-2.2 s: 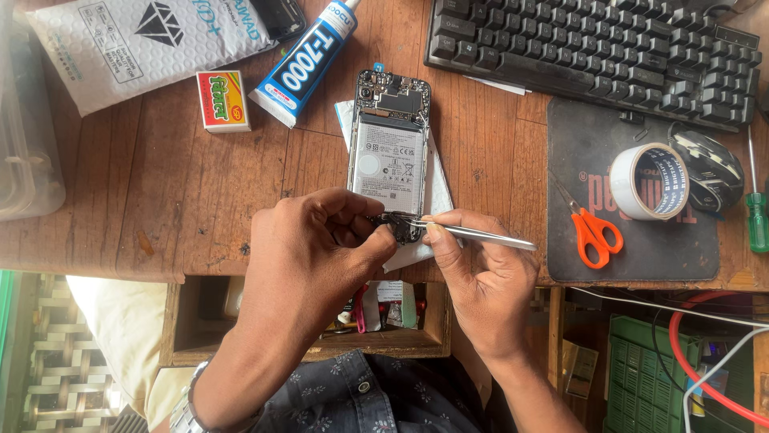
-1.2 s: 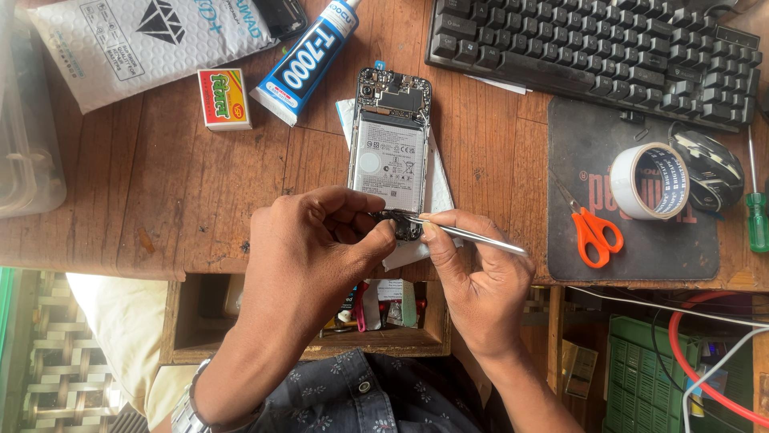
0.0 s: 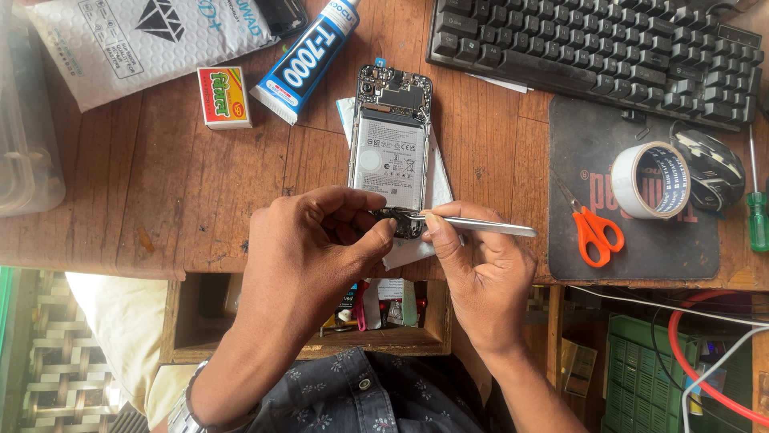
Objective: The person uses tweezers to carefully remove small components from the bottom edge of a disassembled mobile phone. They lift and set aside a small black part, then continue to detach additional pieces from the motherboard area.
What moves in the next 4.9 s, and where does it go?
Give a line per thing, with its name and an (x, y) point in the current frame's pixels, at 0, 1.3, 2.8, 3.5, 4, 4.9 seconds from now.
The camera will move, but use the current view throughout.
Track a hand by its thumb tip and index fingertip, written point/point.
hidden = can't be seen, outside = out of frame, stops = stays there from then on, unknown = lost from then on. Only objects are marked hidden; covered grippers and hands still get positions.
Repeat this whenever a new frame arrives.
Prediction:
metal tweezers: (473, 225) (477, 227) (480, 224) (482, 205) (493, 205) (480, 198)
right hand: (432, 229)/(434, 212) (436, 226)/(439, 210) (441, 224)/(443, 211) (437, 208)/(441, 201) (448, 212)/(449, 201) (434, 209)/(442, 200)

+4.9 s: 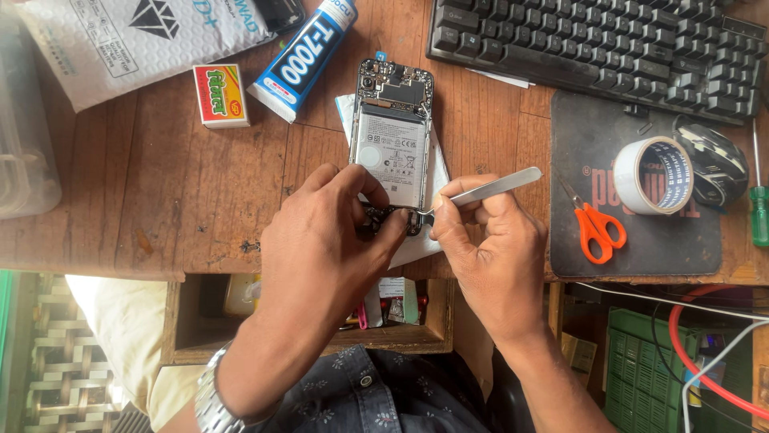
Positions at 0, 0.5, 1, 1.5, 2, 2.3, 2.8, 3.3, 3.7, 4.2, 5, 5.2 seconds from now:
metal tweezers: (483, 192) (486, 191) (488, 194) (488, 194) (490, 194) (490, 195) (488, 196) (488, 196) (489, 197) (523, 228) (431, 265) (429, 267)
left hand: (402, 219)/(375, 207) (385, 244)/(385, 203) (374, 241)/(386, 208) (375, 223)/(383, 206) (383, 237)/(386, 220) (383, 244)/(389, 225) (374, 254)/(384, 234) (372, 268)/(379, 248) (363, 267)/(390, 237) (358, 269)/(383, 241) (366, 238)/(371, 211) (362, 232)/(363, 214)
right hand: (436, 204)/(444, 195) (439, 204)/(445, 196) (441, 204)/(445, 196) (441, 204)/(444, 198) (442, 204)/(446, 198) (443, 204)/(446, 198) (442, 204)/(445, 198) (443, 204)/(445, 198) (444, 206)/(445, 197) (480, 221)/(473, 212) (421, 251)/(403, 218) (425, 254)/(401, 216)

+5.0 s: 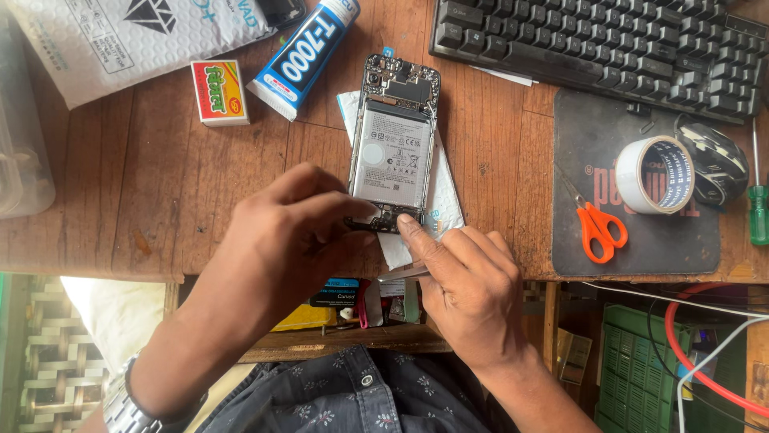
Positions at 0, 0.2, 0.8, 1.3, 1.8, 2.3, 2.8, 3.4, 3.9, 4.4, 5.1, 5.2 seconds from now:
metal tweezers: (430, 266) (428, 267) (426, 272) (427, 272) (427, 271) (434, 274) (458, 269) (457, 271) (461, 271) (460, 275) (448, 273) (447, 278)
small circuit board: (389, 219) (387, 217) (387, 217) (388, 217) (391, 216) (393, 219) (407, 222) (412, 218) (416, 220) (427, 215) stops
left hand: (365, 238)/(370, 210) (360, 232)/(362, 214) (360, 227)/(360, 212) (369, 218)/(360, 210) (370, 222)/(360, 211) (374, 227)/(362, 213) (378, 255)/(384, 227) (403, 229)/(390, 217) (405, 219)/(393, 207) (413, 209)/(416, 191) (406, 204)/(412, 194) (407, 206)/(412, 193)
right hand: (420, 252)/(402, 218) (424, 254)/(401, 216) (434, 259)/(401, 216) (435, 249)/(401, 218) (435, 249)/(402, 216) (435, 252)/(402, 224) (449, 250)/(421, 222) (449, 243)/(424, 223) (462, 245)/(431, 222) (448, 244)/(433, 222) (441, 235)/(418, 224) (437, 237)/(419, 225)

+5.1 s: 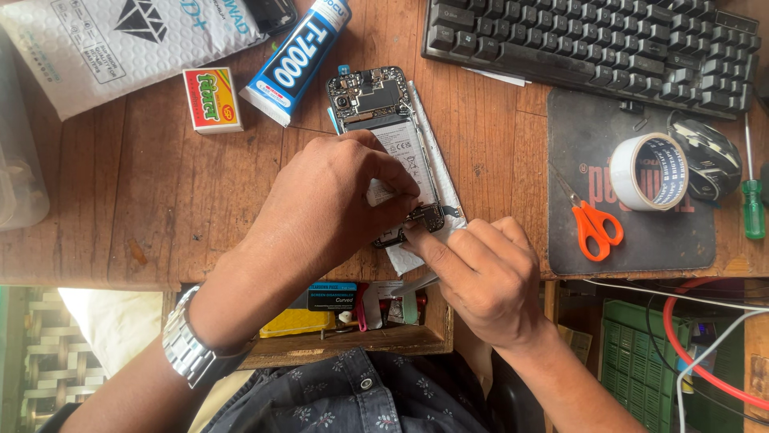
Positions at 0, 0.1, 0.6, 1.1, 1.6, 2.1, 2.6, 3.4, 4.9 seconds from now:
metal tweezers: (445, 274) (444, 279) (443, 289) (447, 283) (462, 286) (532, 229) (526, 228) (525, 231) (520, 235)
small circuit board: (425, 216) (424, 217) (424, 219) (426, 218) (438, 220) (470, 210) (465, 212) (461, 215) (453, 217)
left hand: (402, 207)/(407, 197) (403, 209)/(407, 195) (401, 207)/(407, 197) (407, 210)/(409, 193) (405, 209)/(407, 193) (406, 210)/(410, 195) (429, 233)/(425, 200) (437, 218)/(444, 203) (430, 218)/(430, 203)
right hand: (437, 237)/(414, 226) (433, 238)/(415, 227) (422, 254)/(415, 232) (409, 253)/(422, 228) (432, 240)/(440, 224) (489, 207)/(483, 201) (486, 205)/(481, 199) (483, 210)/(477, 204) (481, 216)/(475, 207)

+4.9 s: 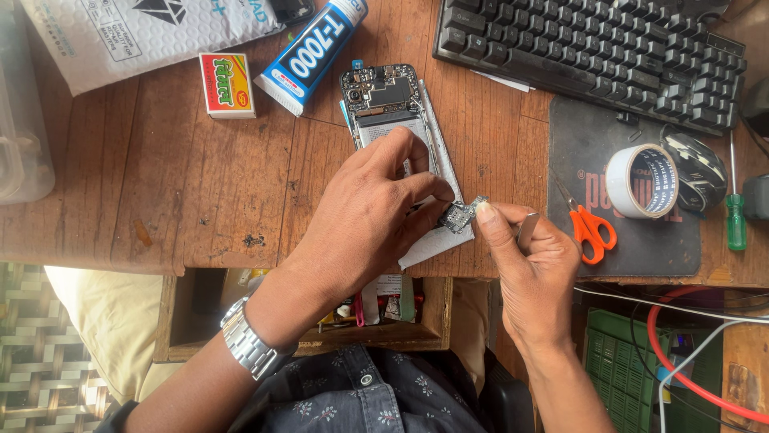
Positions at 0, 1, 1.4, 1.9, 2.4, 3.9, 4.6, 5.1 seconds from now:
metal tweezers: (525, 236) (451, 290) (451, 286) (459, 280) (464, 280) (469, 275) (547, 272) (573, 247)
small circuit board: (461, 215) (432, 221) (431, 220) (432, 219) (432, 220) (419, 224) stops
tiny black phone part: hidden hidden hidden hidden hidden hidden (513, 225) (519, 196)
left hand: (441, 214)/(441, 199) (427, 204)/(426, 195) (427, 206)/(430, 195) (425, 206)/(428, 195) (426, 202)/(430, 195) (405, 255)/(408, 227) stops
right hand: (487, 216)/(481, 207) (428, 252)/(434, 231) (445, 254)/(430, 230) (442, 241)/(429, 225) (437, 249)/(430, 228) (432, 252)/(435, 228) (516, 231)/(524, 218) (549, 218)/(560, 196)

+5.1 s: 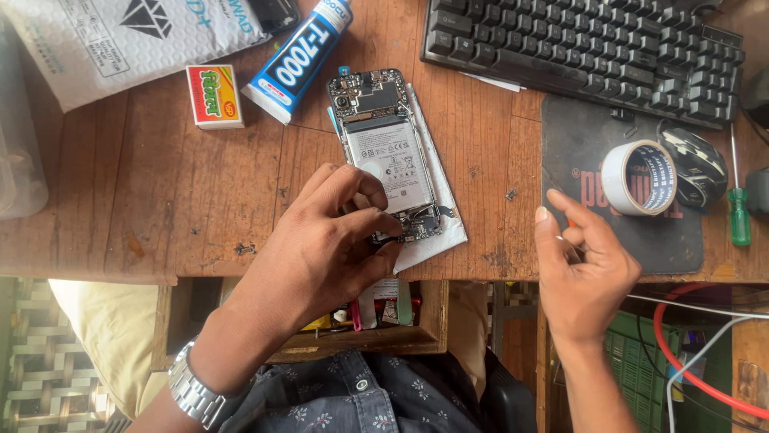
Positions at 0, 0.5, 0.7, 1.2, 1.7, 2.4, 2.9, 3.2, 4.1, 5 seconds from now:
metal tweezers: (568, 245) (470, 270) (469, 268) (469, 262) (466, 258) (462, 256) (462, 260) (495, 239) (528, 236) (464, 217)
left hand: (393, 260)/(398, 235) (392, 261)/(393, 235) (391, 262)/(396, 235) (390, 261)/(390, 233) (401, 250)/(389, 230) (391, 258)/(383, 239) (395, 251)/(383, 230) stops
right hand: (543, 216)/(555, 194) (437, 244)/(443, 219) (441, 242)/(441, 217) (436, 238)/(438, 214) (434, 239)/(433, 214) (436, 240)/(430, 217) (434, 243)/(428, 218) (469, 245)/(455, 227) (485, 240)/(494, 216) (434, 227)/(443, 207)

